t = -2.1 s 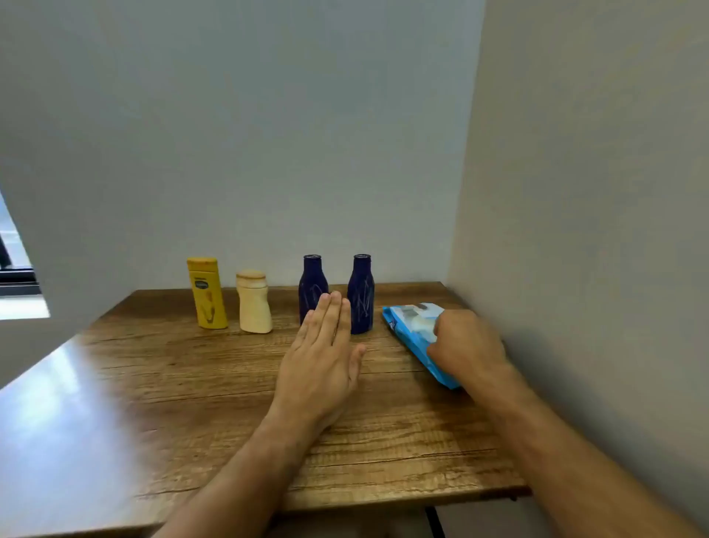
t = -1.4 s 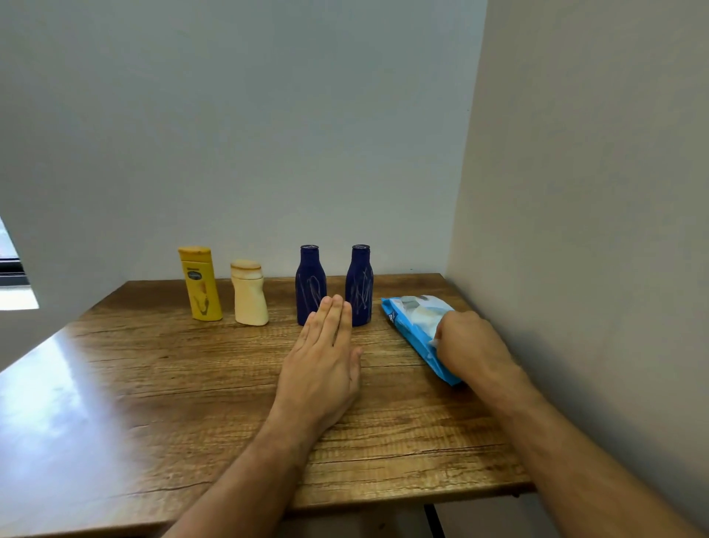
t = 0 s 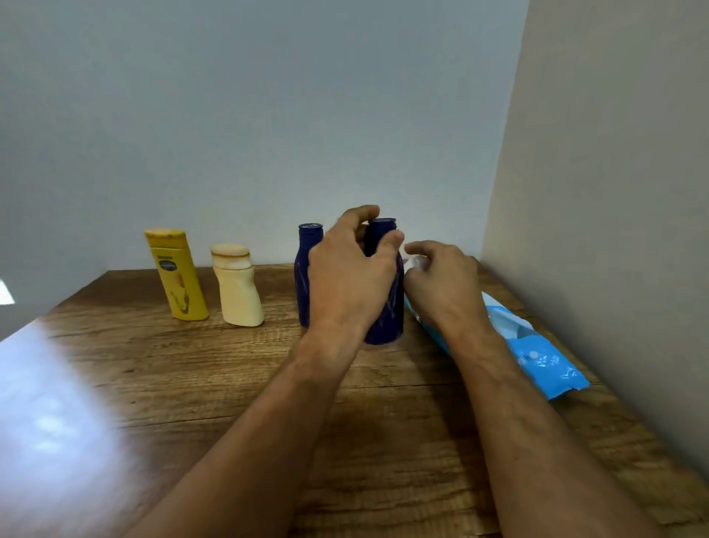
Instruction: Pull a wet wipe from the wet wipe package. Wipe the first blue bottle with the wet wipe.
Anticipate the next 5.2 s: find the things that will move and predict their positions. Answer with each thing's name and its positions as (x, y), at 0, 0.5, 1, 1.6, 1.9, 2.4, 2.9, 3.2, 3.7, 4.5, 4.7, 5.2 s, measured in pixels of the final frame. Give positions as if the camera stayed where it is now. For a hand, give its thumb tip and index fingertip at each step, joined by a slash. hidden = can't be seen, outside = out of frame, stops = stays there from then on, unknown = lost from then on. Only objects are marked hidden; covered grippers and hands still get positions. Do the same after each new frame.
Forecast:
dark blue lotion bottle: (387, 286) (278, 355) (271, 341) (267, 335) (270, 336) (263, 329) (259, 321) (259, 316) (251, 312) (257, 309) (227, 299) (252, 305)
white wet wipe: (414, 264) (336, 304) (312, 297) (293, 301) (294, 317) (285, 326) (285, 325) (290, 330) (288, 343) (281, 313) (286, 348) (285, 334)
left hand: (398, 229)/(378, 201) (289, 281)/(300, 287) (268, 258)/(289, 279) (260, 254)/(287, 276) (262, 256)/(293, 274) (242, 252)/(273, 264) (238, 256)/(267, 264) (238, 248)/(269, 246) (229, 243)/(265, 241) (237, 253)/(276, 247) (202, 244)/(238, 235) (234, 245)/(273, 236)
right hand: (410, 263)/(408, 239) (337, 289)/(322, 273) (321, 281)/(309, 261) (284, 312)/(277, 281) (296, 315)/(277, 305) (286, 322)/(268, 310) (287, 327)/(271, 315) (290, 326)/(274, 317) (284, 341)/(271, 333) (281, 318)/(272, 306) (283, 352)/(275, 345) (285, 332)/(276, 321)

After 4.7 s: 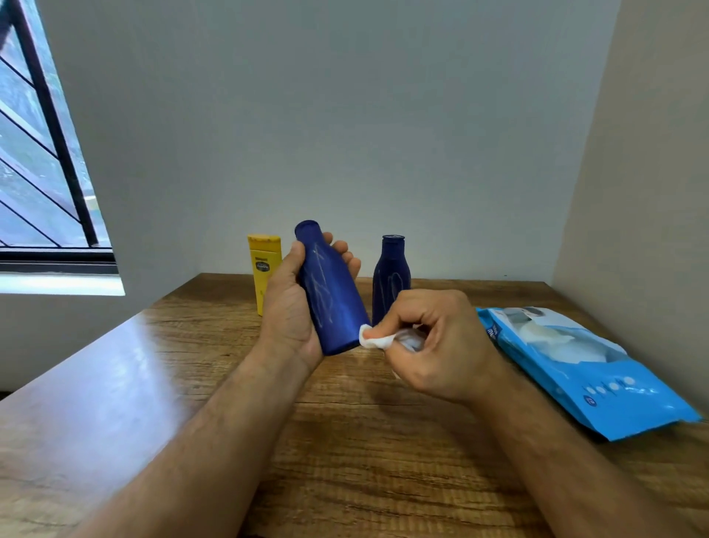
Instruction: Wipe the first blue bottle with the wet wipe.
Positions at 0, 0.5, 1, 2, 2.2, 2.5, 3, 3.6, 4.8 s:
dark blue lotion bottle: (329, 291) (353, 297) (359, 303) (350, 294) (372, 307) (356, 296) (359, 300) (352, 291) (372, 310)
white wet wipe: (379, 339) (377, 327) (379, 329) (369, 349) (382, 292) (364, 351) (366, 356) (368, 317) (396, 297)
left hand: (308, 243)/(336, 239) (338, 244)/(367, 240) (348, 250)/(384, 256) (336, 252)/(360, 248) (362, 262)/(385, 256) (344, 255)/(366, 248) (344, 258)/(374, 259) (324, 245)/(370, 251) (362, 254)/(403, 263)
right hand: (376, 343)/(369, 335) (377, 325)/(370, 314) (380, 326)/(370, 315) (366, 350)/(354, 336) (384, 292)/(373, 276) (365, 347)/(349, 334) (362, 349)/(341, 342) (371, 314)/(354, 305) (394, 297)/(385, 283)

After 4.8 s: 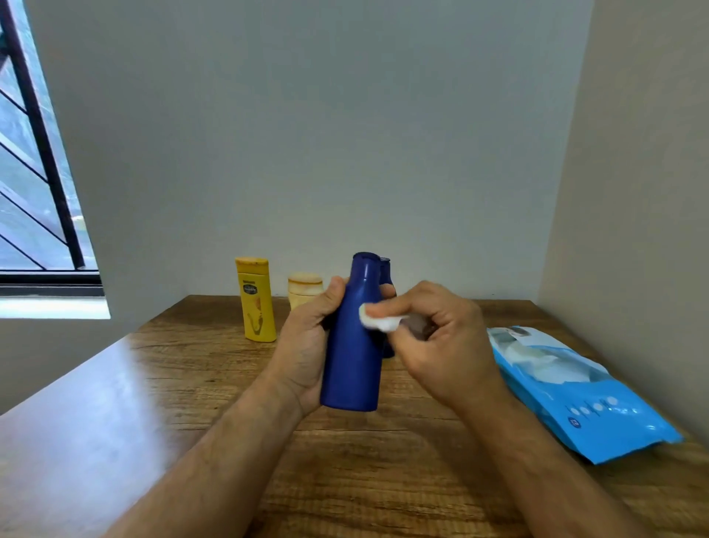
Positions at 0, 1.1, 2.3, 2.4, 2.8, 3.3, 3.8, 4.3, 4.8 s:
dark blue lotion bottle: (357, 334) (357, 335) (370, 325) (370, 324) (359, 312) (369, 324) (364, 319) (347, 304) (337, 297)
white wet wipe: (380, 321) (383, 300) (388, 294) (393, 291) (376, 309) (385, 303) (379, 323) (364, 342) (362, 342)
left hand: (346, 278)/(387, 286) (347, 275)/(383, 283) (359, 286)/(389, 288) (359, 284)/(390, 290) (339, 271)/(378, 276) (362, 282)/(386, 274) (354, 279)/(382, 274) (324, 264)/(358, 266) (306, 260)/(346, 265)
right hand: (379, 320)/(369, 306) (380, 299)/(370, 282) (391, 297)/(384, 279) (397, 295)/(388, 272) (379, 310)/(367, 289) (391, 302)/(380, 278) (376, 319)/(364, 296) (365, 336)/(349, 312) (364, 337)/(345, 317)

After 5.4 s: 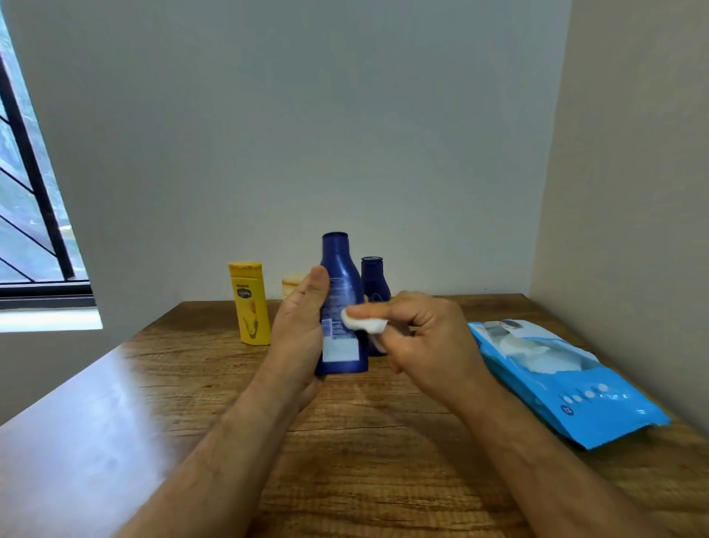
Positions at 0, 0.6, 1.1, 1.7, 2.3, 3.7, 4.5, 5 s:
dark blue lotion bottle: (341, 305) (355, 318) (369, 323) (369, 308) (375, 315) (363, 307) (340, 287) (364, 323)
white wet wipe: (363, 323) (380, 298) (395, 290) (418, 279) (408, 283) (389, 308) (394, 308) (406, 286)
left hand: (323, 272)/(350, 276) (349, 276)/(368, 273) (402, 338)/(376, 263) (406, 322)/(362, 247) (409, 329)/(370, 259) (342, 294)/(366, 272) (334, 288)/(340, 249) (411, 316)/(377, 272)
right hand: (370, 322)/(350, 304) (382, 298)/(366, 277) (399, 295)/(385, 272) (425, 281)/(417, 251) (414, 284)/(404, 258) (383, 308)/(371, 292) (380, 306)/(373, 304) (399, 281)/(390, 271)

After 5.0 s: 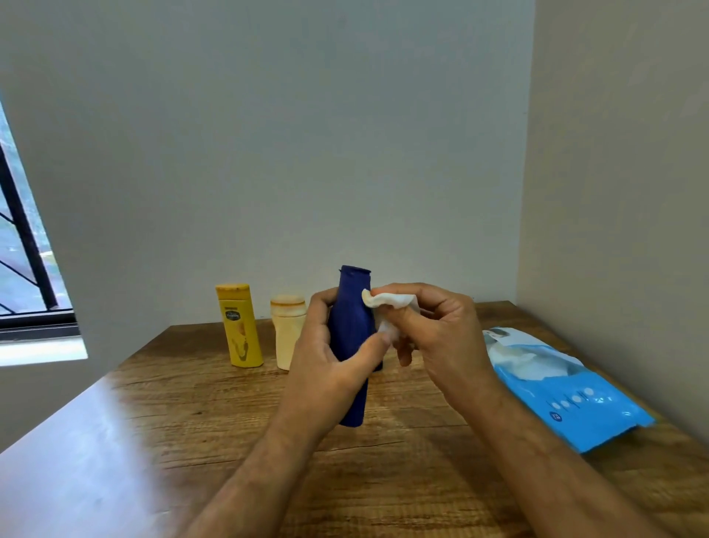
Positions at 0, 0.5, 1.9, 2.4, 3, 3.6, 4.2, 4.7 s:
dark blue lotion bottle: (351, 342) (360, 349) (355, 361) (354, 348) (357, 365) (352, 361) (364, 345) (332, 314)
white wet wipe: (391, 303) (402, 303) (395, 305) (360, 325) (385, 312) (392, 304) (399, 301) (396, 315)
left hand: (397, 332)/(362, 290) (380, 377)/(378, 321) (399, 353)/(373, 306) (386, 345)/(368, 285) (395, 350)/(355, 307) (346, 318)/(368, 300) (378, 328)/(361, 290) (380, 314)/(366, 313)
right hand: (384, 299)/(375, 288) (386, 301)/(379, 301) (380, 301)/(372, 291) (361, 323)/(360, 312) (387, 316)/(376, 305) (377, 302)/(373, 296) (398, 308)/(381, 271) (383, 316)/(369, 287)

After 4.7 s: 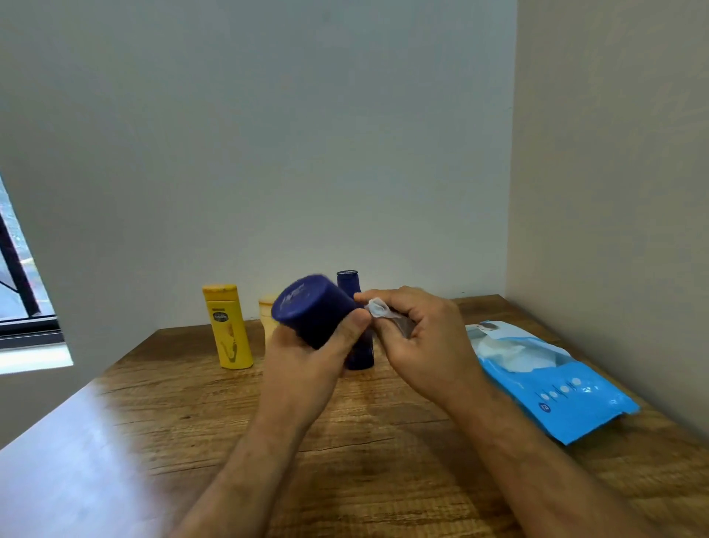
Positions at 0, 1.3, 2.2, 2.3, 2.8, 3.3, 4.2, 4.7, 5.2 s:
dark blue lotion bottle: (319, 312) (337, 337) (324, 327) (332, 323) (342, 347) (351, 342) (357, 335) (361, 349) (360, 334)
white wet wipe: (384, 312) (384, 313) (368, 330) (379, 319) (375, 308) (388, 297) (391, 300) (381, 313) (381, 311)
left hand: (367, 310)/(354, 310) (340, 353)/(342, 311) (318, 360)/(322, 298) (331, 351)/(327, 295) (370, 327)/(358, 302) (357, 316)/(346, 292) (366, 321)/(371, 323) (365, 369)/(376, 313) (397, 365)/(351, 283)
right hand: (371, 313)/(357, 284) (365, 314)/(356, 298) (371, 326)/(345, 321) (381, 316)/(356, 308) (386, 308)/(359, 288) (397, 304)/(371, 280) (381, 298)/(369, 280) (380, 313)/(363, 294) (389, 314)/(363, 290)

